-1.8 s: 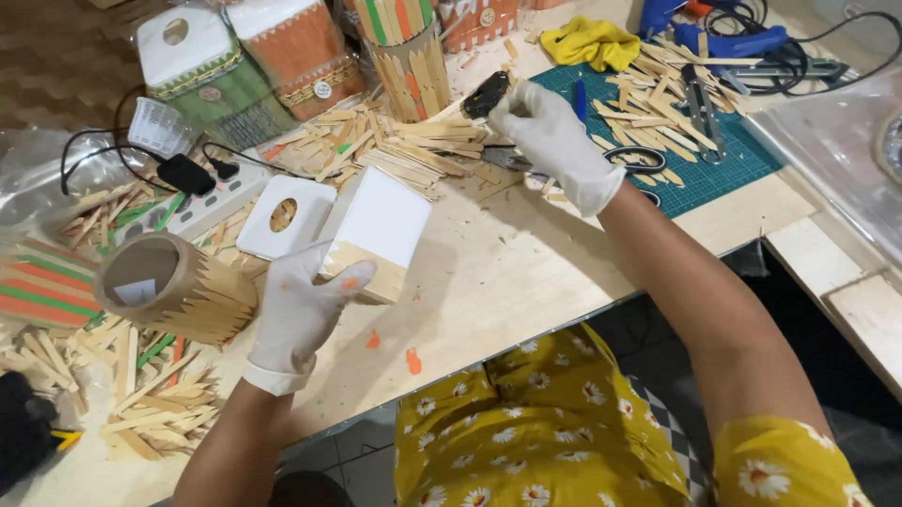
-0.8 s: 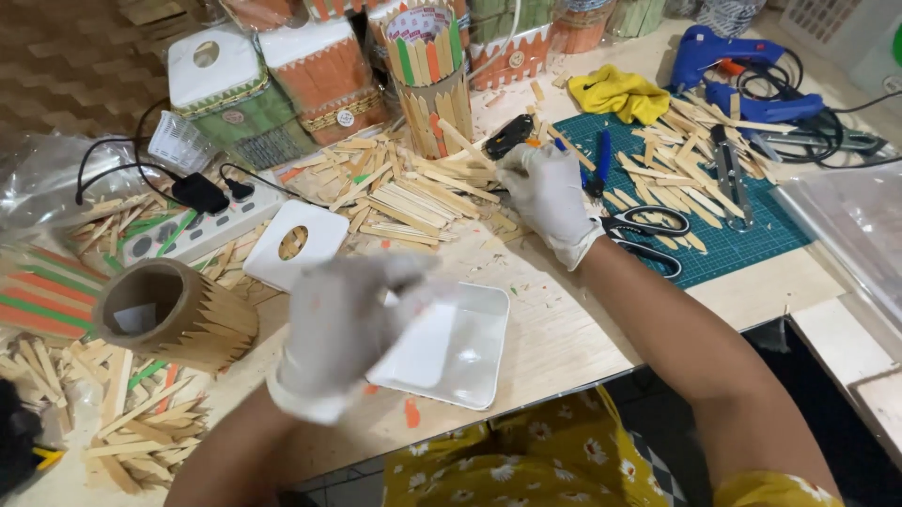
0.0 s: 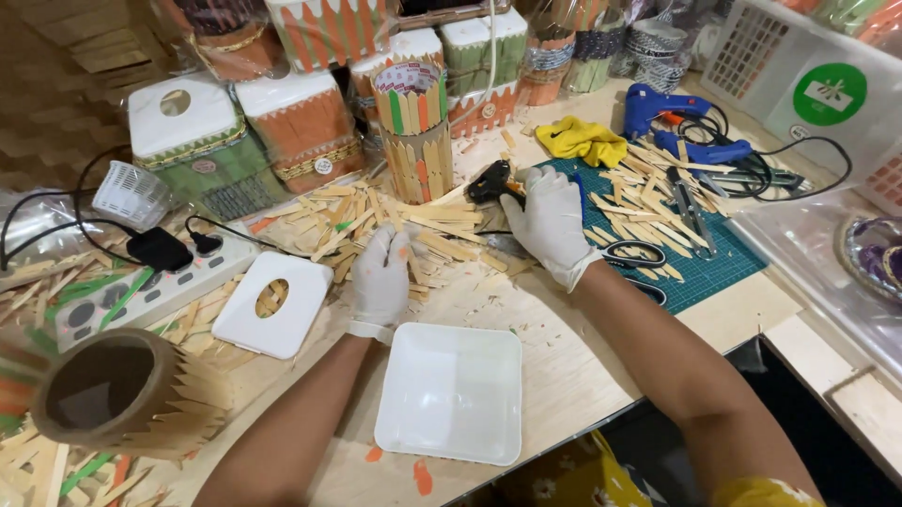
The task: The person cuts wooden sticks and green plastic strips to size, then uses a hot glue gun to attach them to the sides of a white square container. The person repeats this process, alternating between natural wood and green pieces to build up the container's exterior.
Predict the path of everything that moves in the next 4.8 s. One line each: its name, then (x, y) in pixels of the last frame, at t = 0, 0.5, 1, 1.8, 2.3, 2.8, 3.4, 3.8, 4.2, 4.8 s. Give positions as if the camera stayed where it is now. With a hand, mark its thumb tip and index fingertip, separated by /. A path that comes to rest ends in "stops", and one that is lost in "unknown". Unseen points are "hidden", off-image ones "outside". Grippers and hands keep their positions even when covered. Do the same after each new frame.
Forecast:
wooden craft stick: (381, 217) (410, 225) (417, 230) (423, 245) (435, 242) (438, 258) (439, 263) stops
black and white scissors: (617, 261) (588, 265) (592, 262) (471, 258) (467, 251) (465, 255) (469, 256) (463, 258) (467, 252) (460, 250)
left hand: (413, 232)/(414, 227) (412, 240)/(429, 239) (418, 240)/(431, 249) (424, 245)/(422, 229) (440, 248)/(429, 223) (444, 251)/(430, 224) stops
right hand: (506, 204)/(520, 180) (605, 282)/(628, 256) (632, 278)/(629, 252) (469, 288)/(490, 293) (476, 289)/(482, 294) (461, 290)/(484, 293) (461, 283)/(488, 293) (446, 279)/(472, 287) (458, 288)/(486, 287) (444, 281)/(459, 291)

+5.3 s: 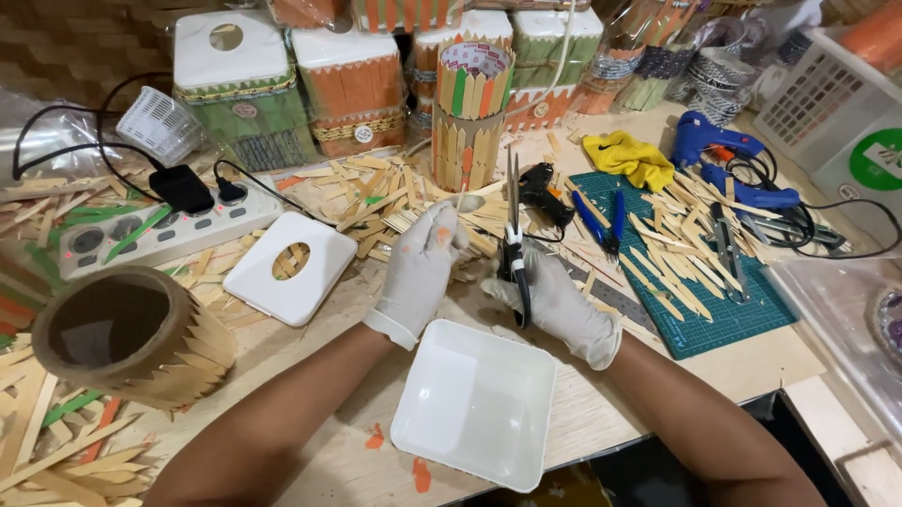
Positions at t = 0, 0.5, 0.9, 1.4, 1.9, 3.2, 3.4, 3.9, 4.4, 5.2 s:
wooden craft stick: (457, 214) (476, 262) (476, 265) (477, 267) (477, 264) (469, 275) (455, 259) (447, 240) (574, 303) (582, 306)
black and white scissors: (516, 246) (509, 257) (508, 257) (507, 258) (507, 255) (551, 225) (546, 219) (598, 226) (678, 263) (678, 263)
left hand: (449, 221)/(463, 206) (492, 242)/(482, 222) (492, 243)/(481, 224) (494, 245)/(481, 226) (492, 242)/(480, 223) (489, 261)/(485, 244) (472, 241)/(471, 227) (450, 222)/(440, 200) (551, 287)/(544, 301) outside/(516, 411)
right hand: (481, 283)/(496, 270) (487, 290)/(498, 288) (488, 292)/(499, 292) (491, 290)/(506, 295) (487, 279)/(508, 291) (506, 253)/(520, 251) (518, 247)/(529, 245) (601, 265)/(622, 237) (656, 293)/(629, 267) (611, 349)/(615, 321)

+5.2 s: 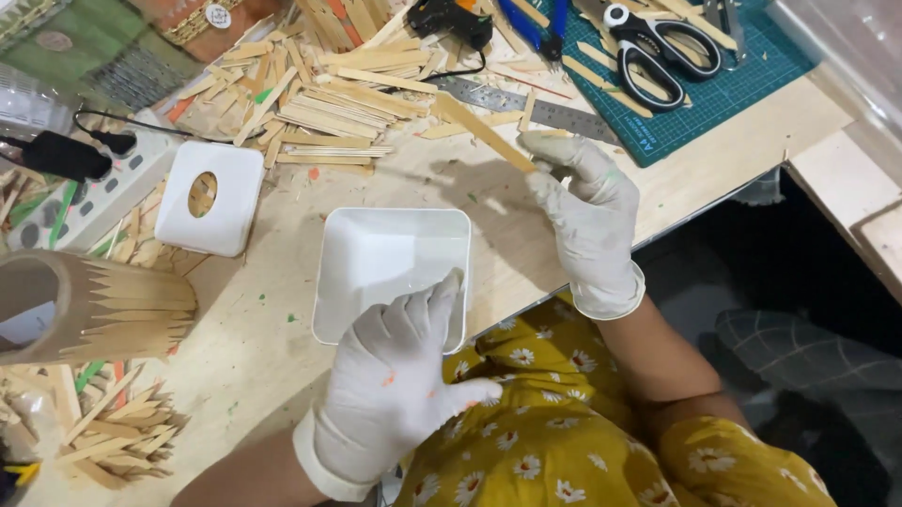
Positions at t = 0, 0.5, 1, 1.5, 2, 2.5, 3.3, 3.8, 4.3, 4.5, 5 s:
white square container: (393, 275) (392, 223) (401, 219) (406, 217) (405, 218) (406, 218) (286, 191) (288, 202) (281, 205) (270, 203) (252, 201)
wooden craft stick: (486, 135) (495, 245) (444, 261) (427, 259) (415, 262) (419, 263) (325, 217) (330, 227) (323, 234) (314, 235) (290, 227)
black and white scissors: (641, 39) (641, 39) (641, 39) (641, 39) (641, 39) (641, 39) (641, 39) (617, 39) (633, 30) outside (457, 326)
left hand: (504, 396)/(451, 272) (407, 291)/(371, 317) (420, 296)/(399, 271) (427, 299)/(406, 267) (362, 272)/(370, 294) (403, 259)/(396, 280) (283, 248)/(280, 281) (287, 253)/(305, 265) (280, 259)/(296, 264) (271, 261)/(290, 269) (253, 254)/(279, 287)
right hand: (529, 176)/(533, 140) (551, 263)/(556, 251) (493, 272)/(499, 255) (478, 274)/(486, 261) (467, 273)/(476, 262) (469, 275)/(475, 260) (611, 63)/(611, 62) (651, 79)/(651, 81) (639, 64)/(684, 66) (671, 63)/(695, 35) (448, 406)/(462, 376)

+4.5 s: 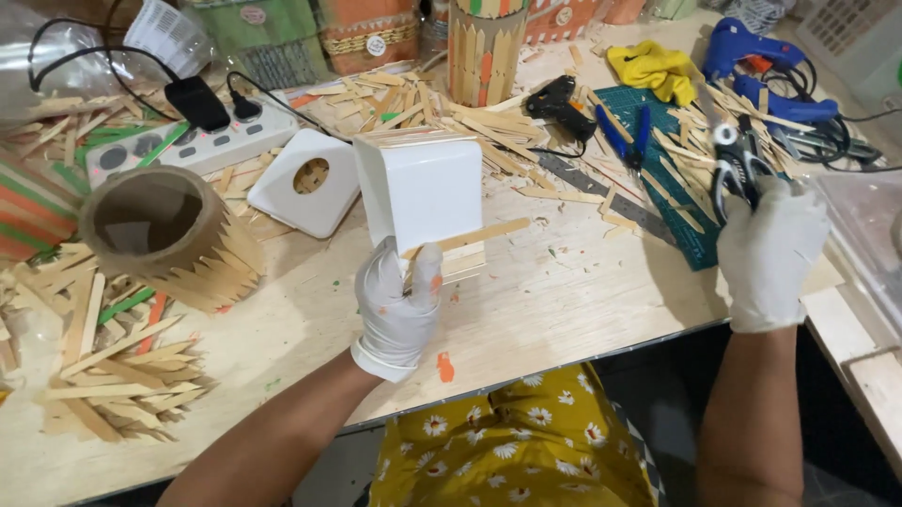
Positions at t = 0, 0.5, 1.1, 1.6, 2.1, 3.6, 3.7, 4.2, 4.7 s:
white square container: (421, 201) (398, 201) (420, 196) (417, 200) (415, 198) (514, 198) stops
wooden craft stick: (467, 238) (451, 225) (462, 228) (462, 227) (459, 226) (618, 203) (608, 207) (610, 229) (627, 254)
black and white scissors: (730, 152) (562, 355) (537, 342) (531, 337) (526, 332) (633, 324) (631, 325) (624, 330) (630, 321)
left hand: (427, 248)/(424, 262) (412, 237)/(408, 275) (415, 245)/(422, 267) (417, 241)/(419, 277) (412, 242)/(418, 264) (595, 206)/(604, 237) (586, 212)/(598, 232) (577, 241)/(590, 264) (589, 272)/(599, 304)
right hand: (738, 202)/(760, 188) (562, 422)/(543, 407) (533, 391)/(551, 396) (521, 381)/(547, 386) (520, 371)/(554, 380) (630, 358)/(633, 368) (630, 361)/(636, 368) (637, 376)/(608, 363) (638, 377)/(583, 295)

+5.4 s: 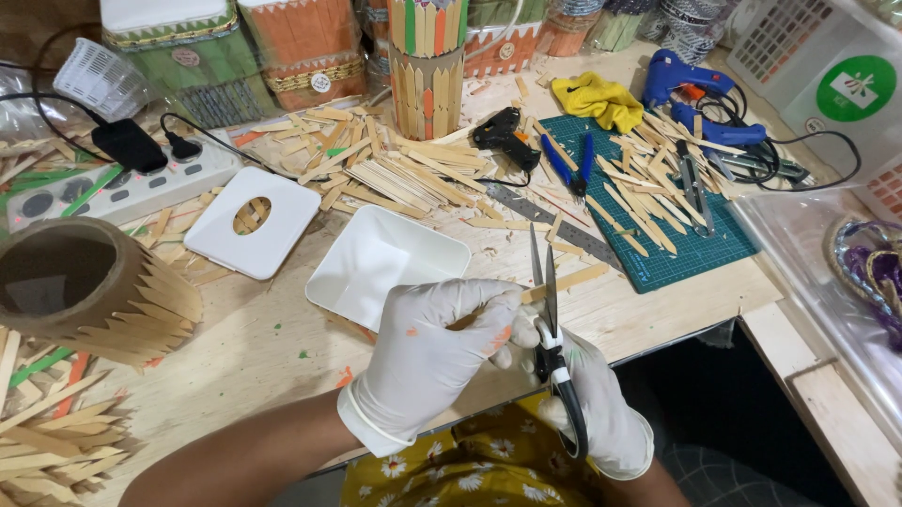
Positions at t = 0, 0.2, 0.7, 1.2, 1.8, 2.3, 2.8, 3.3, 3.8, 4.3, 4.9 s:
wooden craft stick: (531, 296) (528, 293) (534, 308) (521, 298) (445, 191) (398, 148) (434, 194) (393, 126) (446, 174) (441, 161) (422, 142)
black and white scissors: (554, 352) (551, 350) (554, 351) (546, 343) (578, 249) (617, 204) (627, 208) stops
black hot glue gun: (505, 138) (505, 138) (505, 138) (505, 138) (505, 138) (505, 138) (499, 130) (527, 86) (503, 119) (505, 127) (513, 122)
left hand: (501, 307)/(501, 349) (502, 302)/(477, 349) (503, 327)/(498, 364) (501, 317)/(500, 347) (418, 200)/(437, 192) (379, 169)/(406, 159) (399, 206)/(428, 182) (377, 134)/(380, 129) (434, 175)/(432, 158) (437, 162)/(438, 149) (393, 154)/(399, 153)
right hand: (541, 391)/(531, 370) (549, 397)/(520, 354) (555, 410)/(521, 370) (534, 377)/(536, 367) (578, 294)/(601, 277) (635, 218)/(659, 216) (501, 153)/(526, 136) (533, 114)/(521, 107) (462, 169)/(470, 151) (464, 165)/(471, 153) (481, 145)/(488, 133)

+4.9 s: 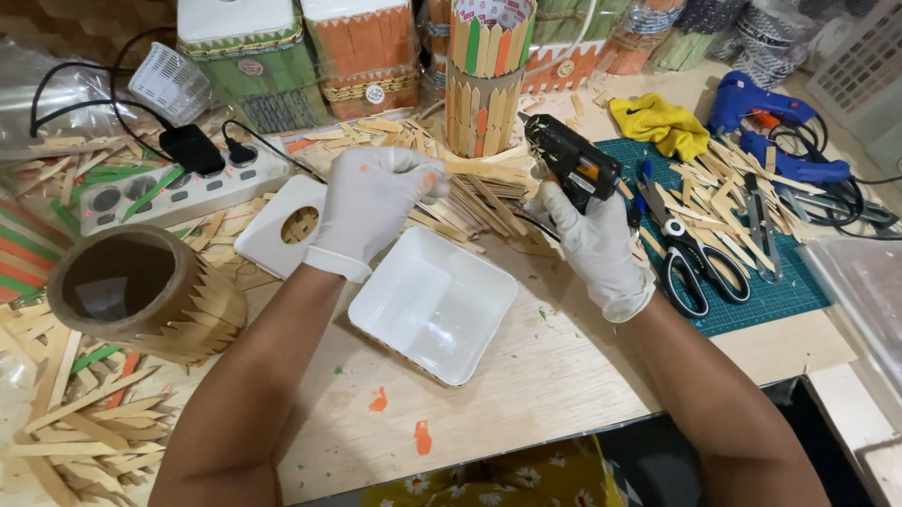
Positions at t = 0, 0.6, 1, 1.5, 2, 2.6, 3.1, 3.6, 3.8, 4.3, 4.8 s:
wooden craft stick: (472, 169) (463, 175) (463, 177) (462, 176) (461, 163) (483, 203) (479, 283) (602, 338) (577, 353) (491, 337) (469, 340)
black hot glue gun: (572, 158) (533, 189) (534, 189) (534, 189) (535, 180) (536, 168) (543, 179) stops
left hand: (442, 180)/(448, 179) (442, 176)/(450, 177) (445, 178)/(451, 180) (446, 179)/(451, 177) (444, 173)/(441, 170) (453, 207)/(456, 216) (446, 266)/(456, 299) (497, 409)/(479, 335) (474, 379)/(452, 362) (475, 370)/(471, 341) (465, 355)/(465, 337)
right hand: (535, 179)/(543, 165) (510, 210)/(519, 220) (517, 212)/(520, 220) (507, 204)/(512, 197) (513, 204)/(525, 177) (535, 180)/(545, 148) (511, 290)/(528, 284) (599, 356)/(611, 350) (579, 367)/(592, 361) (508, 362)/(519, 349) (494, 361)/(503, 350)

